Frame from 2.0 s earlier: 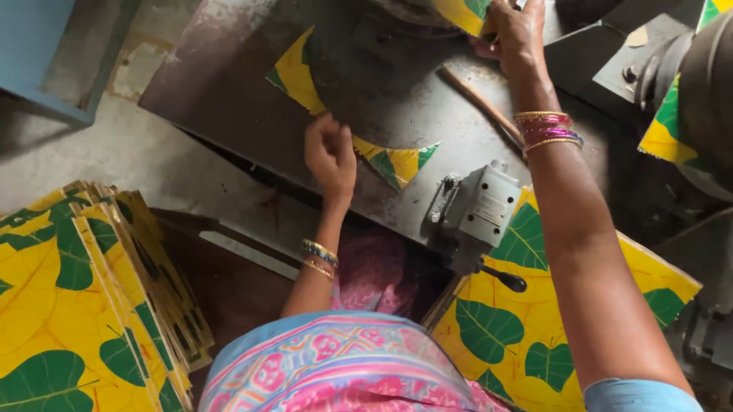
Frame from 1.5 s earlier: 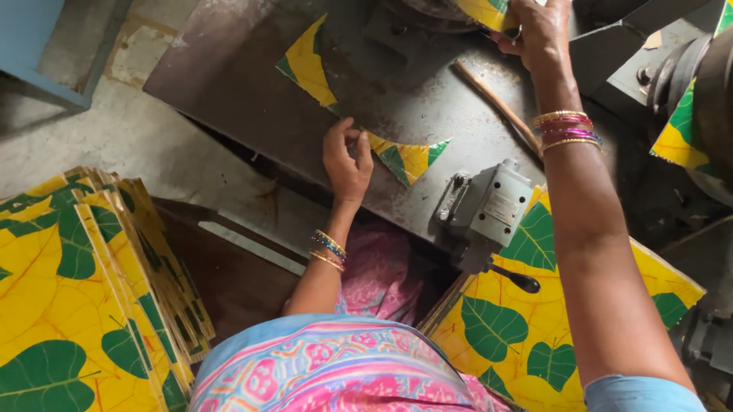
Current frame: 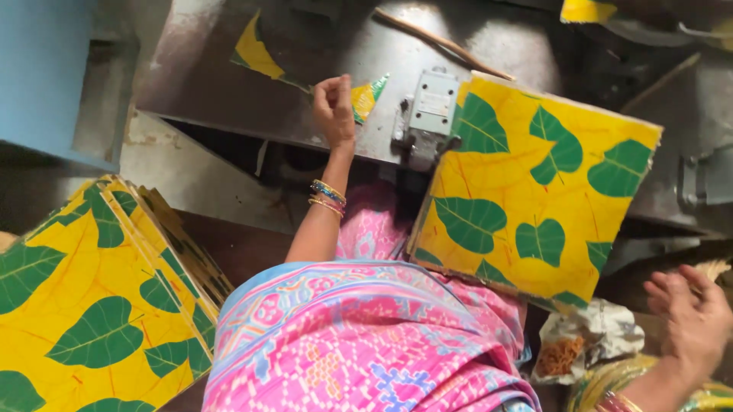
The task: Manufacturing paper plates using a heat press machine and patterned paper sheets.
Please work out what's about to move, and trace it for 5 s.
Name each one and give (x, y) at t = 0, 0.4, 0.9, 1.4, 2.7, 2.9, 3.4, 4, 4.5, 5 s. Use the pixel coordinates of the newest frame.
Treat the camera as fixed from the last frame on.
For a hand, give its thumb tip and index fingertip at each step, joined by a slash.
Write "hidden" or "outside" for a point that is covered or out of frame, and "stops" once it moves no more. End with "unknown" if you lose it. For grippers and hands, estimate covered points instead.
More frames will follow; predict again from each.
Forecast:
black-knobbed press control lever: (452, 142) (452, 142) (452, 142) (452, 142) (452, 142) (452, 142) (466, 153) (485, 168) (496, 161) (492, 162)
left hand: (345, 75)/(342, 78) outside/(338, 16) outside outside outside outside (513, 157)/(498, 170) (513, 177)/(484, 191) (513, 166)/(485, 180) (512, 164)/(486, 179)
right hand: (666, 271)/(676, 264) (613, 252)/(624, 242) (632, 254)/(637, 252) (631, 257)/(638, 255) (626, 252)/(634, 249) (628, 248)/(636, 245) (619, 249)/(629, 242) (633, 266)/(644, 261) (618, 287)/(629, 285) (656, 281)/(666, 280)

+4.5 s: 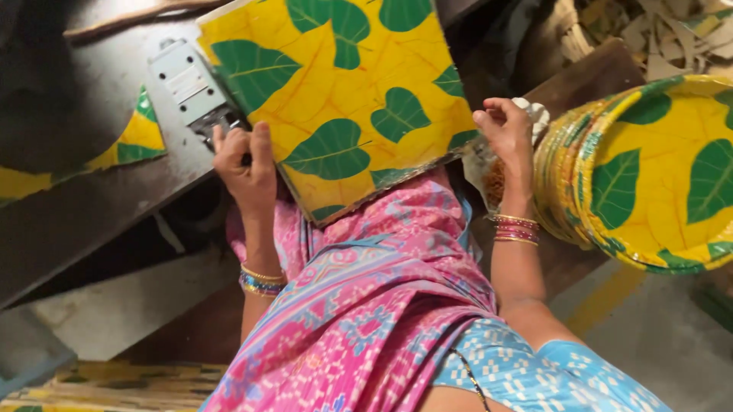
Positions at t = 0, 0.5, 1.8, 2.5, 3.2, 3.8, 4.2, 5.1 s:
black-knobbed press control lever: (238, 140) (241, 141) (252, 125) (243, 108) (232, 89) stops
left hand: (262, 126)/(256, 158) (263, 124)/(259, 154) (276, 108)/(269, 139) (252, 60)/(256, 92) (283, 177)/(282, 178) (359, 115)/(346, 117) outside outside
right hand: (478, 113)/(487, 102) (497, 84)/(506, 74) (488, 89)/(496, 79) (472, 87)/(479, 76) outside outside outside outside

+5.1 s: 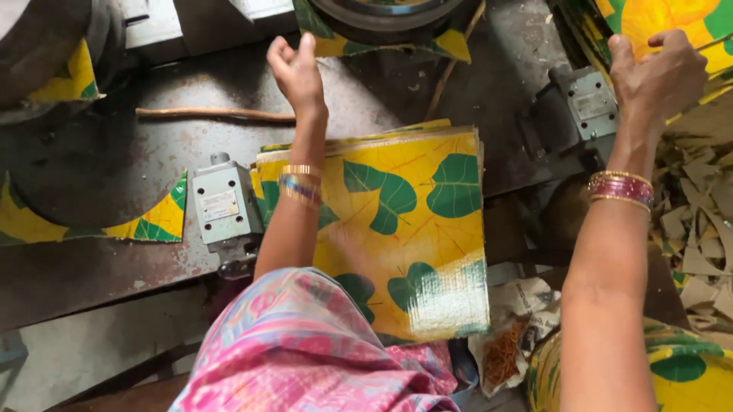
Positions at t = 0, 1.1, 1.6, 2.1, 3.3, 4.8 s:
yellow leaf-patterned paper sheet: (378, 235) (378, 235) (378, 235) (378, 235) (440, 227) hidden
yellow leaf-patterned paper plate: hidden (419, 180) (414, 217) hidden (671, 340) (671, 340)
left hand: (309, 38)/(291, 39) (437, 265)/(419, 262) (418, 321)/(409, 315) (351, 300)/(344, 286) (333, 290)/(311, 272) (354, 223)/(356, 216)
right hand: (624, 48)/(655, 44) (612, 48)/(643, 52) (535, 216)/(528, 213) unknown

